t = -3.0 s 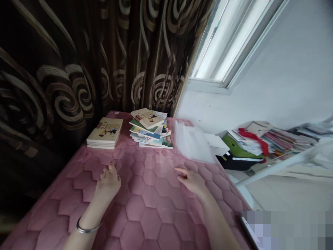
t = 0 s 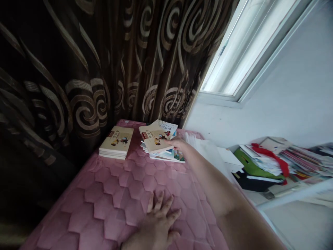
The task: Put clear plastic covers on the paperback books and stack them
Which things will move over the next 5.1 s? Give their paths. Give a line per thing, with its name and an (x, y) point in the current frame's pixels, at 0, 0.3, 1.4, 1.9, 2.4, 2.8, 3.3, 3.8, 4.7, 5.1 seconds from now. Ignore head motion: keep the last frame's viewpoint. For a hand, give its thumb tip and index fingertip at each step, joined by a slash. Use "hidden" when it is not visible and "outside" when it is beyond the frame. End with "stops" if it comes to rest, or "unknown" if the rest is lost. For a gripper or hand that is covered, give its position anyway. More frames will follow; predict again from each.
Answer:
beige illustrated paperback book: (156, 138) (151, 141) (183, 196) (183, 199) (185, 201) (185, 201) (184, 200) (185, 202) stops
left hand: (179, 236)/(181, 211) (179, 236)/(181, 211) (161, 214)/(165, 194) (166, 235)/(168, 195) (166, 236)/(168, 200) (166, 237)/(168, 203) (165, 234)/(168, 203) (168, 239)/(169, 202) stops
right hand: (162, 140)/(166, 140) (158, 145)/(159, 147) unknown

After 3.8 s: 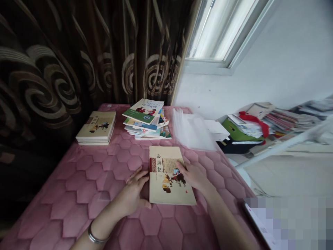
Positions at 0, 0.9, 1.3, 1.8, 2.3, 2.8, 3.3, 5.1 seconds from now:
left hand: (151, 208)/(152, 177) (151, 210)/(152, 178) (151, 208)/(152, 178) (147, 198)/(152, 178) (149, 198)/(152, 179) (147, 200)/(152, 180) (152, 200)/(151, 179) unknown

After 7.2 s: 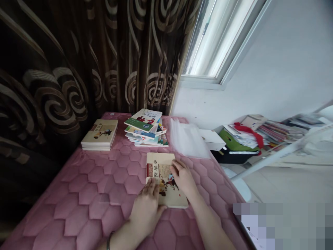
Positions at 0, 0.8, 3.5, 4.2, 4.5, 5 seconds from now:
beige illustrated paperback book: (165, 179) (166, 179) (149, 202) stops
clear plastic book cover: (143, 178) (143, 178) (149, 172) stops
left hand: (161, 205)/(160, 185) (160, 202)/(160, 188) (136, 160)/(142, 158) (141, 175)/(144, 175) (120, 175)/(125, 178) (128, 214)/(134, 197)
right hand: (172, 166)/(170, 161) (177, 161)/(173, 162) unknown

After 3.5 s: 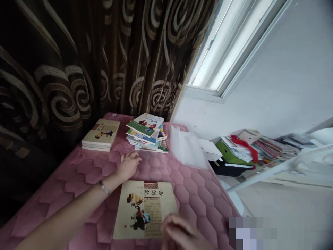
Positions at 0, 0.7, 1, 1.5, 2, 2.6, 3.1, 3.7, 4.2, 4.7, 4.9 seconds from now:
beige illustrated paperback book: (146, 208) (146, 209) (146, 208) (148, 208) (149, 208) (151, 211) (150, 192) (148, 191) (150, 196) stops
clear plastic book cover: (148, 177) (148, 179) (149, 177) (149, 177) (149, 177) (149, 177) (149, 177) (149, 177) (148, 175) (146, 171) (147, 169)
left hand: (136, 163)/(142, 162) (140, 179)/(143, 180) (119, 178)/(123, 181) (125, 219)/(132, 202) (130, 238)/(145, 211) (136, 184)/(133, 188) (129, 165)/(124, 162) (127, 168)/(127, 169) (127, 171)/(128, 173) (125, 164)/(124, 163) (131, 162)/(131, 163)

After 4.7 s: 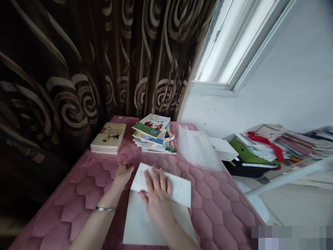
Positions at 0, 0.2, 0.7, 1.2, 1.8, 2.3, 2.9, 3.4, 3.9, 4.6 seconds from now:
clear plastic book cover: (155, 174) (155, 172) (156, 166) (156, 163) (154, 160) stops
left hand: (133, 166)/(131, 166) (139, 165)/(139, 166) (141, 169)/(139, 160) (139, 169)/(140, 161) (138, 168)/(136, 160) (138, 169)/(135, 162) (136, 168)/(136, 170) stops
right hand: (142, 189)/(145, 172) (143, 190)/(144, 172) (142, 193)/(141, 175) (141, 193)/(140, 175) (171, 169)/(176, 162) (174, 169)/(174, 166) (176, 166)/(176, 169) (176, 166)/(176, 173) unknown

